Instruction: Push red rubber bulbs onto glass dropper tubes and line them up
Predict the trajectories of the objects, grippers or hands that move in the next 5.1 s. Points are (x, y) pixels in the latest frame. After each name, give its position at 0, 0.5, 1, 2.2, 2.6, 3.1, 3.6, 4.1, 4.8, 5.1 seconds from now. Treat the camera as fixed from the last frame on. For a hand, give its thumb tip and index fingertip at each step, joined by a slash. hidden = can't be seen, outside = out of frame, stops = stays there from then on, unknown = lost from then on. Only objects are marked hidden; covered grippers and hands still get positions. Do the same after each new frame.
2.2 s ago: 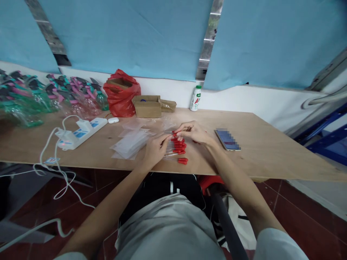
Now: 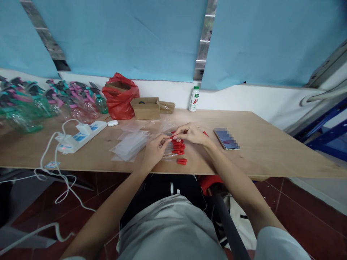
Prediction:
glass dropper tube: hidden hidden hidden hidden (147, 127) (148, 124) (164, 125) (168, 124) (168, 135) (165, 136)
left hand: (170, 139)/(170, 140) (162, 136)/(163, 136) (159, 135)/(160, 137) (165, 141)/(167, 142) (164, 141)/(165, 144) (165, 140)/(166, 142) (166, 140)/(168, 142) (165, 138)/(166, 140) (169, 139)/(171, 138) (164, 136)/(166, 137)
right hand: (174, 139)/(173, 138) (176, 130)/(175, 130) (178, 132)/(177, 132) (153, 123)/(150, 122) (153, 128)/(150, 126) (156, 126)/(153, 126) (173, 127)/(169, 129) (175, 125)/(171, 126) (173, 136)/(175, 134) (196, 123)/(197, 125)

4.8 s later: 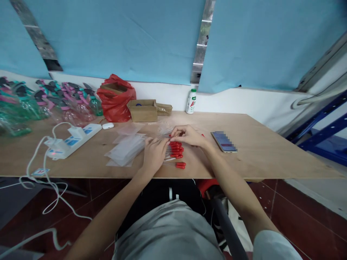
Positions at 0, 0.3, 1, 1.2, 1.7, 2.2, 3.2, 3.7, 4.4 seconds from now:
red rubber bulb: hidden hidden (205, 133) (204, 132) (192, 128) (171, 134) stops
right hand: (172, 139)/(173, 138) (194, 126)/(195, 127) (203, 130)/(206, 130) (200, 129)/(205, 129) (186, 131)/(190, 128) (171, 138)/(170, 135) (171, 141)/(171, 138) (170, 141)/(171, 140) (172, 140)/(170, 137)

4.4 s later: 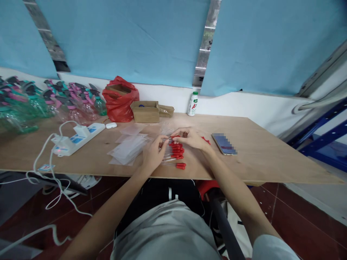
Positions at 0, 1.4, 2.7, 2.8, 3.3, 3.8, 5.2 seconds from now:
left hand: (167, 141)/(168, 140) (166, 140)/(168, 142) (167, 141)/(169, 144) (167, 141)/(169, 145) (167, 142)/(169, 145) (167, 141)/(168, 142) (159, 138)/(160, 134)
right hand: (173, 141)/(171, 137) (174, 139)/(172, 138) (174, 142)/(172, 141) (174, 142)/(171, 141) (172, 143)/(170, 142) (172, 142)/(170, 139) (176, 135)/(175, 134)

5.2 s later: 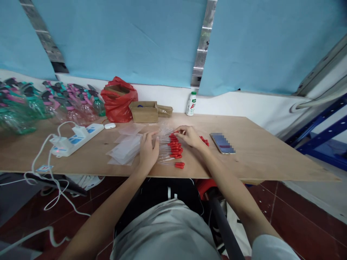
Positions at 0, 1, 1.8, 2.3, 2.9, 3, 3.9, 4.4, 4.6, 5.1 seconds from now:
glass dropper tube: hidden (169, 130) (178, 127) (165, 138) stops
red rubber bulb: hidden hidden hidden hidden (195, 137) (195, 137) (177, 130) (170, 136) stops
left hand: (157, 138)/(158, 134) (158, 138)/(159, 137) (158, 139)/(160, 137) (167, 143)/(167, 146) (164, 141)/(166, 141) (164, 141)/(166, 141) (163, 140)/(166, 143) (164, 140)/(166, 144) (164, 141)/(166, 145) (166, 142)/(169, 142)
right hand: (174, 134)/(174, 134) (176, 132)/(173, 132) (185, 130)/(183, 129) (167, 143)/(166, 141) (197, 136)/(195, 136) (198, 137)/(195, 137) (179, 131)/(181, 129) (170, 140)/(171, 136) stops

